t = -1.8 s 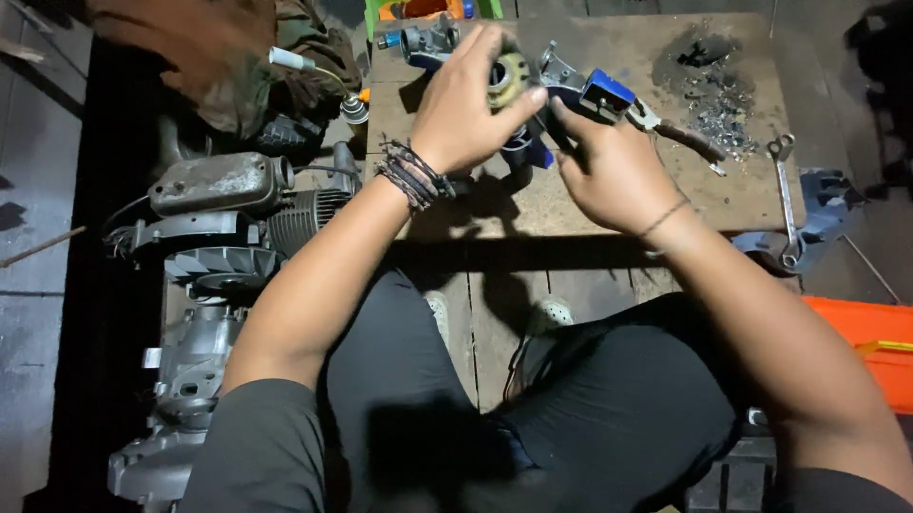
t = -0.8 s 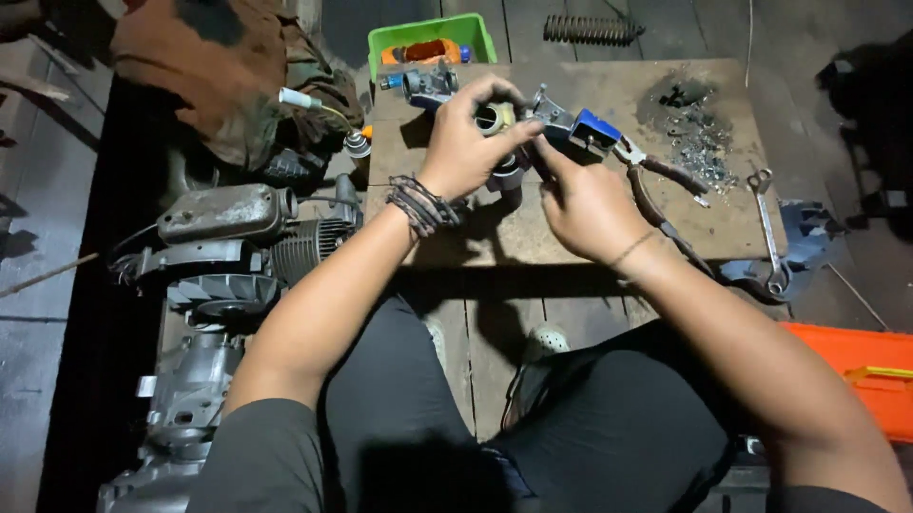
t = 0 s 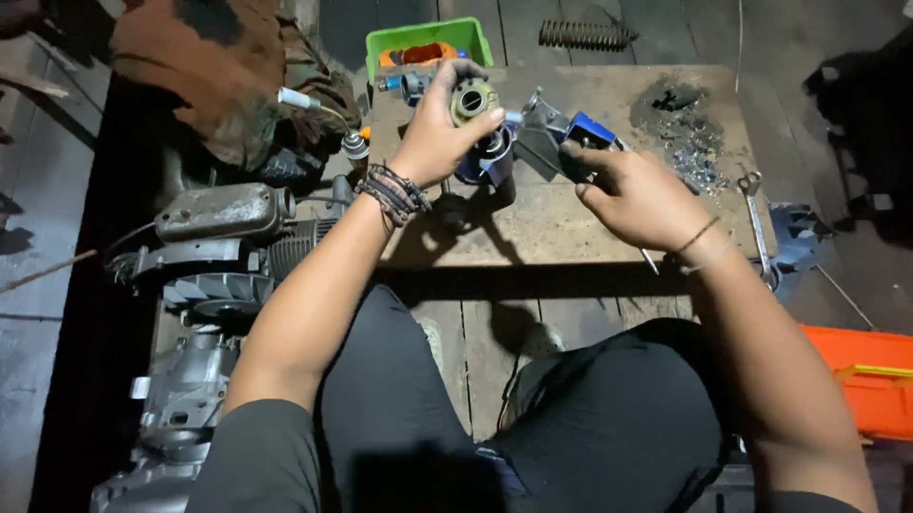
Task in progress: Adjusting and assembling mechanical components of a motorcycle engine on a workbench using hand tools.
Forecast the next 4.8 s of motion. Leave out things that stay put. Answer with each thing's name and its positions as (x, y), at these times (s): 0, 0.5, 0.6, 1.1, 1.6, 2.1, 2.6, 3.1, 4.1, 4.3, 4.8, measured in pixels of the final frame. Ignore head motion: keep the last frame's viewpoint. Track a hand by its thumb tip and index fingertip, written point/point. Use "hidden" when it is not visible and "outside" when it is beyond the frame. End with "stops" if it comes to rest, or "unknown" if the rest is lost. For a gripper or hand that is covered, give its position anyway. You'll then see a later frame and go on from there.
black brush with pointed handle: (564, 157) (521, 144) (520, 160) (527, 140) (526, 153) (514, 144) (518, 145) (526, 161) (528, 152) (548, 127) (560, 128)
left hand: (498, 113)/(482, 78) (493, 101)/(483, 76) (491, 98)/(481, 74) (503, 105)/(490, 81) (526, 123)/(516, 96) (501, 112)/(496, 96) (517, 121)/(506, 97) (506, 136)/(506, 110) (527, 144)/(497, 102) (524, 139)/(508, 94) (500, 128)/(498, 80)
right hand: (589, 189)/(570, 151) (547, 189)/(534, 134) (552, 201)/(533, 154) (558, 184)/(541, 125) (535, 182)/(527, 131) (549, 192)/(528, 129) (529, 183)/(515, 134) (546, 191)/(525, 138) (543, 180)/(523, 129) (575, 167)/(558, 108) (584, 165)/(571, 113)

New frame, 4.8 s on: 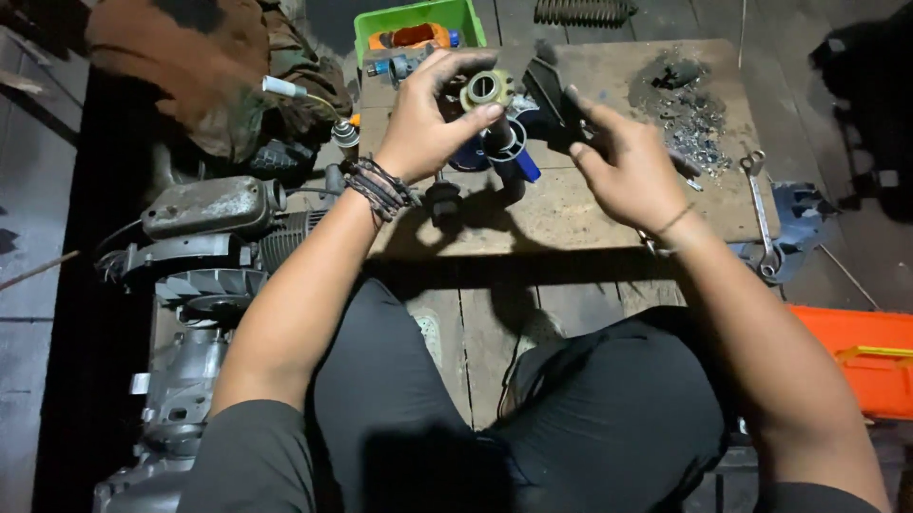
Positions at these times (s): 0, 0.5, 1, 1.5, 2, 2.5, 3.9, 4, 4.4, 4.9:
black brush with pointed handle: (559, 111) (566, 97) (534, 134) (537, 137) (540, 138) (528, 132) (550, 74) (576, 74) (513, 112) (523, 131)
left hand: (496, 111)/(494, 60) (481, 106)/(492, 54) (491, 98)/(496, 44) (500, 103)/(502, 51) (521, 115)/(514, 64) (528, 118)/(506, 92) (538, 108)/(514, 80) (524, 103)/(504, 75) (513, 105)/(501, 82) (491, 80)/(470, 57)
right hand: (584, 150)/(571, 94) (594, 147)/(584, 86) (566, 175)/(548, 124) (555, 179)/(541, 126) (545, 167)/(531, 117) (543, 166)/(525, 128) (571, 118)/(559, 56) (590, 128)/(589, 61) (528, 155)/(513, 93) (561, 183)/(535, 123)

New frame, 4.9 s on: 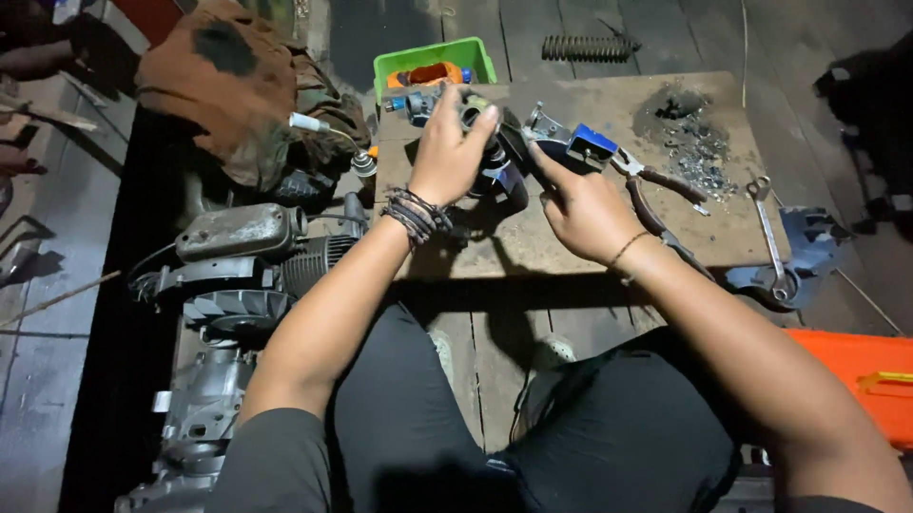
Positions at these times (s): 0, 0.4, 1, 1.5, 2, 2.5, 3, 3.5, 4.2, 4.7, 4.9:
black brush with pointed handle: (522, 154) (572, 108) (513, 154) (519, 158) (516, 155) (513, 146) (533, 143) (589, 107) (528, 142) (570, 111) (562, 117)
left hand: (490, 109)/(471, 88) (496, 111)/(476, 83) (488, 112)/(485, 96) (516, 129)/(502, 107) (519, 142)/(509, 121) (518, 142)/(506, 116) (482, 120)/(477, 96) (495, 148)/(492, 112) (500, 152)/(497, 117) (503, 158)/(497, 117) (508, 159)/(493, 119)
right hand: (559, 202)/(533, 146) (591, 155)/(583, 91) (543, 201)/(517, 141) (531, 189)/(520, 141) (529, 187)/(513, 143) (525, 174)/(511, 136) (562, 188)/(542, 132) (606, 149)/(611, 95) (545, 172)/(534, 129) (585, 154)/(586, 128) (583, 161)/(578, 139)

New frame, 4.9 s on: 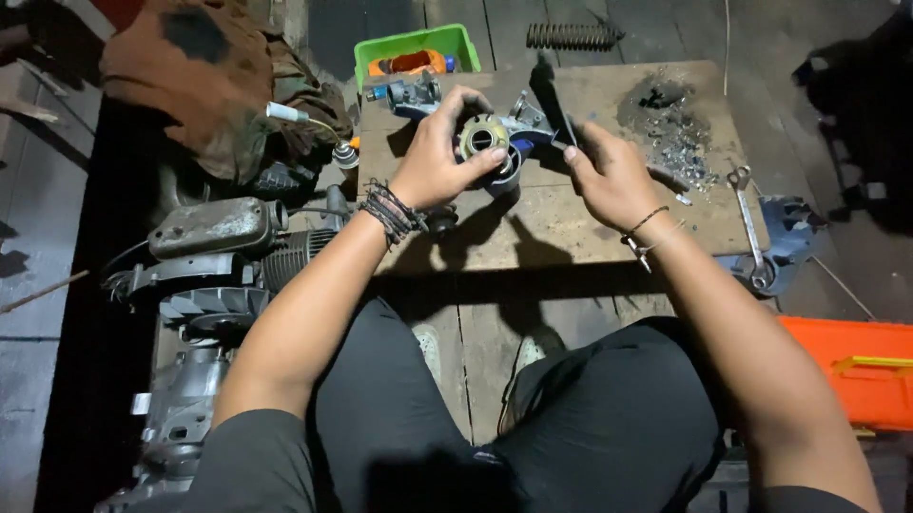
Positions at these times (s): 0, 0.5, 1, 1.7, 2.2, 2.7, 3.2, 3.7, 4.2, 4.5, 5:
blue scooter handlebar housing with tube and yellowish collar: (491, 145) (490, 140) (491, 130) (491, 142) (478, 152) (477, 160) (484, 163) (481, 165) (477, 166) (471, 163) (479, 163)
black brush with pointed handle: (555, 111) (546, 108) (563, 109) (574, 146) (574, 143) (558, 143) (553, 165) (563, 153) (534, 178) (558, 159) (543, 166)
left hand: (501, 152)/(486, 112) (514, 144)/(495, 99) (519, 118)/(491, 79) (483, 134)/(474, 92) (435, 131)/(469, 90) (468, 135)/(475, 96) (489, 144)/(490, 111) (450, 159)/(481, 105) (452, 142)/(472, 95) (460, 139)/(466, 88) (481, 142)/(485, 84)
right hand: (576, 156)/(572, 134) (565, 152)/(569, 133) (576, 145)/(594, 104) (593, 175)/(597, 153) (607, 164)/(601, 145) (579, 169)/(573, 168) (576, 183)/(576, 168) (594, 173)/(593, 160) (563, 193)/(557, 187) (589, 178)/(585, 161) (558, 190)/(555, 175)

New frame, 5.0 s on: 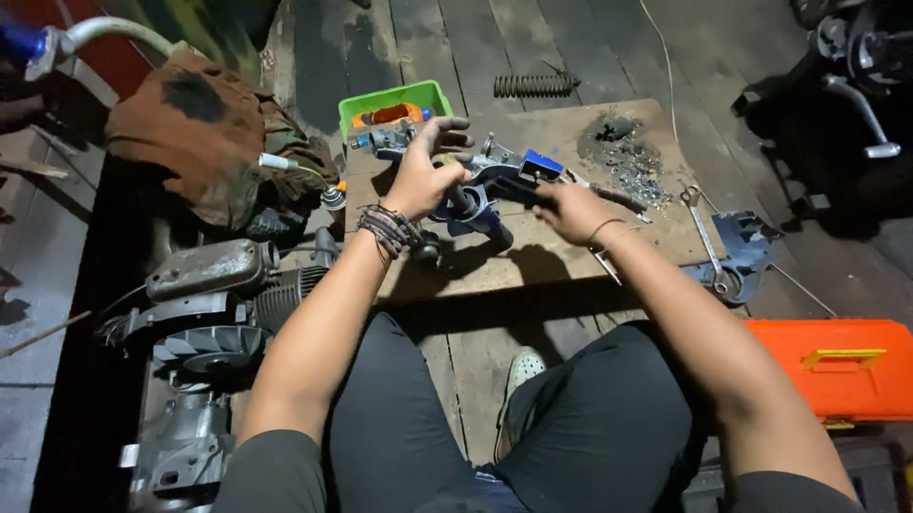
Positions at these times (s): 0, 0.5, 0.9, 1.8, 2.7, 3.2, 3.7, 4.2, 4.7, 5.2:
black brush with pointed handle: (524, 194) (537, 206) (550, 219) (610, 169) (546, 203) (555, 193) (562, 189) (567, 195) (566, 199) (563, 203)
left hand: (466, 172)/(466, 123) (471, 174)/(467, 119) (485, 164)/(478, 115) (494, 133)/(500, 120) (416, 166)/(436, 137) (417, 164)/(436, 140) (423, 167)/(442, 144) (430, 176)/(450, 149) stops
right hand: (539, 214)/(535, 201) (562, 223)/(567, 213) (576, 232)/(578, 231) (575, 173)/(575, 190) (515, 209)/(513, 204) (517, 192)/(507, 189) (527, 191)/(523, 191) (529, 201)/(520, 202) (524, 198)/(514, 197) (527, 206)/(520, 208)

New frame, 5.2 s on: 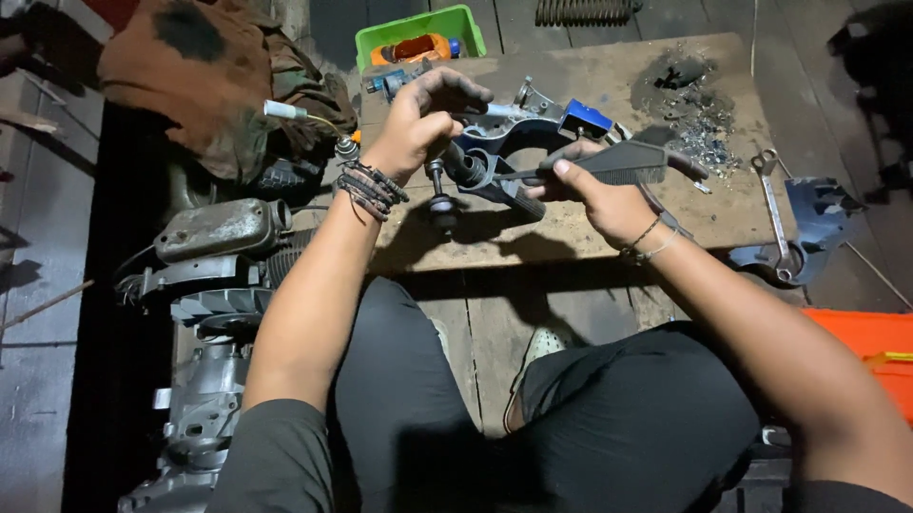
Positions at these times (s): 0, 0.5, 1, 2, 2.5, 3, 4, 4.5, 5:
blue scooter handlebar housing with tube and yellowish collar: (475, 154) (473, 153) (484, 146) (503, 141) (505, 139) (506, 138) (504, 134) (511, 132) (538, 113)
black brush with pointed handle: (606, 165) (606, 167) (612, 183) (613, 151) (628, 146) (627, 154) (633, 146) (690, 99) (610, 155)
left hand: (448, 127)/(472, 94) (449, 124)/(469, 90) (480, 94)/(488, 55) (520, 87)/(511, 53) (520, 80)/(500, 43) (523, 110)/(528, 57) (534, 104)/(538, 75) (541, 100)/(544, 77) (576, 87)/(574, 57)
right hand: (562, 168)/(553, 170) (562, 167)/(551, 166) (559, 175)/(555, 170) (567, 154)/(561, 150) (576, 149)/(568, 148) (572, 150)/(573, 144) (582, 143)/(581, 141) (630, 114)/(628, 103) (600, 197)/(611, 193)

